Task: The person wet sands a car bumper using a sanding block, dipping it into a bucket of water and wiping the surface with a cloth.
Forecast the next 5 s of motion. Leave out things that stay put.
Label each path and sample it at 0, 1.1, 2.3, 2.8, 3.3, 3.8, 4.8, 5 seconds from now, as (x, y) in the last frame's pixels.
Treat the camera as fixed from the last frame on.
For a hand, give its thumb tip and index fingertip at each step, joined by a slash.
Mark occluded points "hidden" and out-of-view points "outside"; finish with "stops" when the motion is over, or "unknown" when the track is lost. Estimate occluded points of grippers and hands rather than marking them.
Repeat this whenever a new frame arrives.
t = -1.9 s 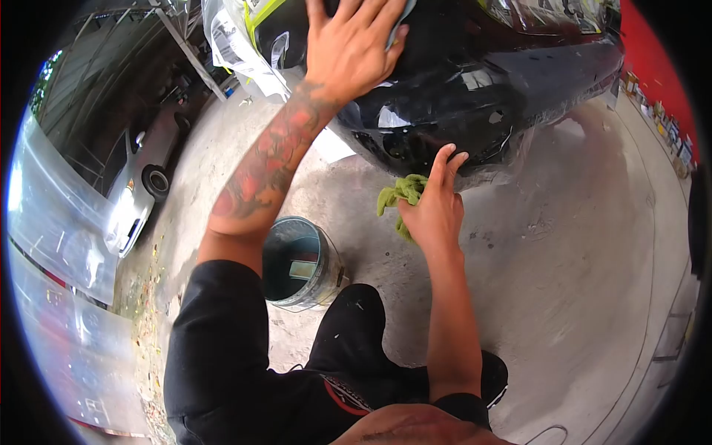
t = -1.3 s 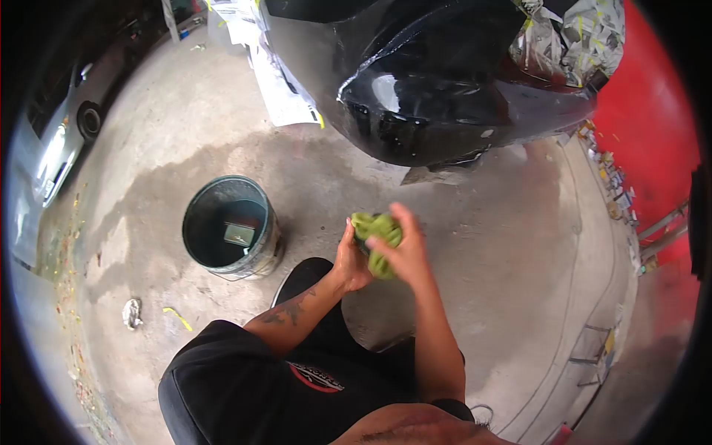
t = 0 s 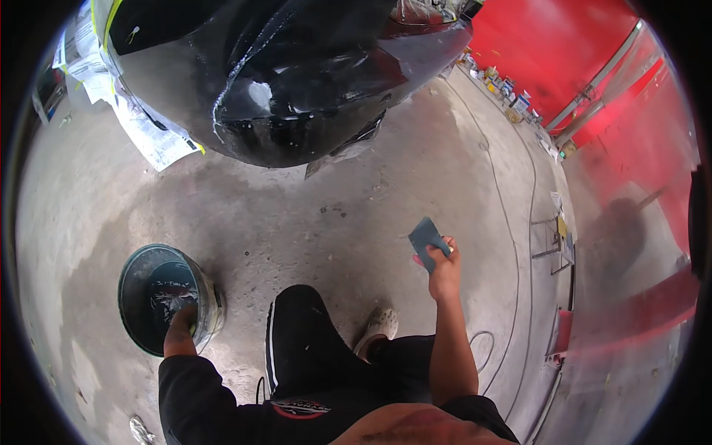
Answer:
grey sandpaper-wrapped sanding block: (428, 244) (326, 95) (301, 101) (290, 95) (203, 93) (191, 84) (172, 58) (210, 52)
green cloth: hidden (169, 176) (189, 309) (194, 312) (172, 273) (139, 150) (175, 319) (175, 319)
left hand: (197, 310)/(196, 306) (169, 188)/(171, 157) (200, 314)/(182, 302) (202, 324)/(187, 309) (183, 277)/(173, 272) (144, 157)/(134, 153) (180, 323)/(171, 321) (181, 321)/(171, 319)
right hand: (430, 246)/(436, 242) (284, 136)/(305, 86) (292, 150)/(268, 102) (291, 144)/(259, 98) (215, 141)/(186, 103) (197, 128)/(174, 89) (181, 98)/(154, 68) (218, 99)/(185, 61)

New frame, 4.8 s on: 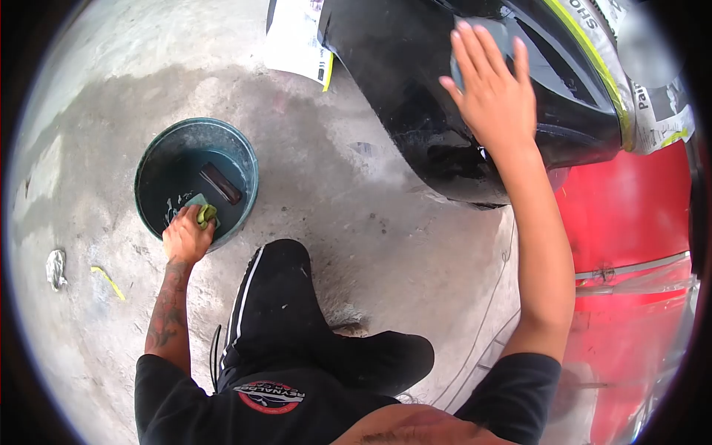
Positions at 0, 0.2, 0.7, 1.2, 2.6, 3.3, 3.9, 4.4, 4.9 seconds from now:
grey sandpaper-wrapped sanding block: (481, 50) (513, 92) (512, 150) (471, 118) (538, 103) (441, 46) (538, 115) (602, 140) (590, 143)
right hand: (450, 78)/(459, 34) (476, 116)/(493, 70) (481, 184)/(490, 133) (447, 150)/(454, 108) (490, 119)/(519, 77) (411, 72)/(430, 31) (498, 120)/(537, 94) (574, 111)/(614, 123) (570, 117)/(604, 130)

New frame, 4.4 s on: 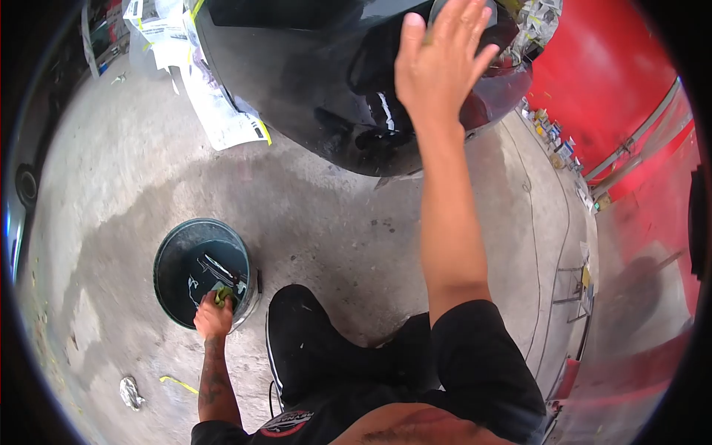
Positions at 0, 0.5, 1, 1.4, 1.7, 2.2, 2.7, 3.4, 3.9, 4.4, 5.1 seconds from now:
grey sandpaper-wrapped sanding block: (462, 20) (458, 34) (433, 24) (434, 48) (479, 54) (403, 77) (438, 113) (461, 122) (478, 111) (462, 111) (468, 104)
right hand: (404, 22)/outside (410, 30)/(466, 9) (410, 14)/outside (399, 46)/(456, 27) (441, 44)/(486, 37) (353, 112)/(391, 63) (393, 134)/(420, 96) (435, 138)/(460, 111) (457, 114)/(476, 96) (432, 110)/(461, 98) (441, 87)/(469, 87)

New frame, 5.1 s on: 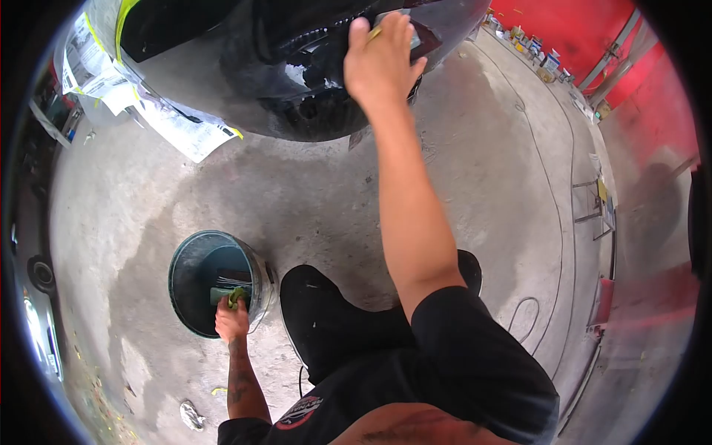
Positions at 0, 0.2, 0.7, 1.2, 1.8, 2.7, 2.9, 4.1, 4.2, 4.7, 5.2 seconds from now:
grey sandpaper-wrapped sanding block: (396, 32) (387, 36) (384, 14) outside outside (255, 30) (206, 59) (260, 86) (237, 89) (228, 70) (281, 34)
right hand: (354, 26)/(395, 14) (344, 38)/(388, 18) unknown

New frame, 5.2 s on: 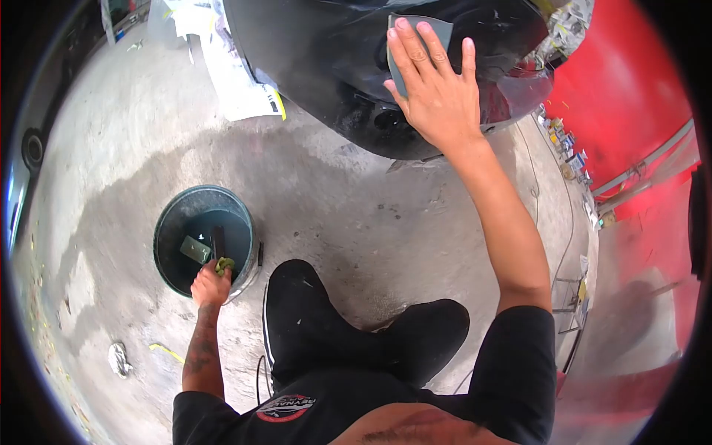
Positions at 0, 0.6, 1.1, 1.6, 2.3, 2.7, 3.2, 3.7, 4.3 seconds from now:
grey sandpaper-wrapped sanding block: (418, 51) (471, 16) (469, 20) outside (386, 11) (430, 10) (406, 41) (503, 15) (479, 46)
right hand: (392, 79)/(393, 30) (418, 33)/outside (452, 52)/outside (441, 25)/outside (361, 53)/outside (411, 48)/outside (383, 78)/(381, 23) outside (430, 33)/(492, 28)

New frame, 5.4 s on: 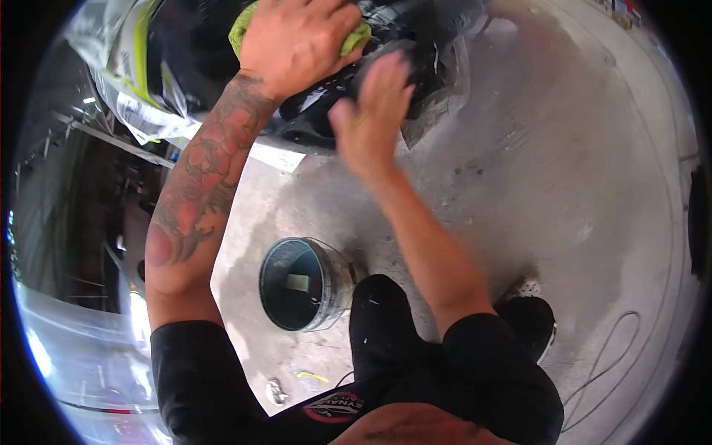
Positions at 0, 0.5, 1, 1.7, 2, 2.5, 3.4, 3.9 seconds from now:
grey sandpaper-wrapped sanding block: (384, 78) (338, 118) (355, 136) (411, 73) (350, 109) (397, 52) (423, 37) (407, 61)
green cloth: (300, 31) (342, 4) (318, 21) (345, 17) (348, 13) stops
left hand: (346, 42)/(341, 24) (361, 22)/outside (321, 52)/(353, 14) (364, 31)/(375, 9) (359, 28)/(381, 10) stops
right hand: (325, 105)/(370, 58) (294, 154)/(324, 102) (311, 149)/(354, 108) (361, 81)/(413, 56) (307, 140)/(348, 90) (346, 78)/(395, 34) (394, 40)/(435, 16) (353, 79)/(410, 45)

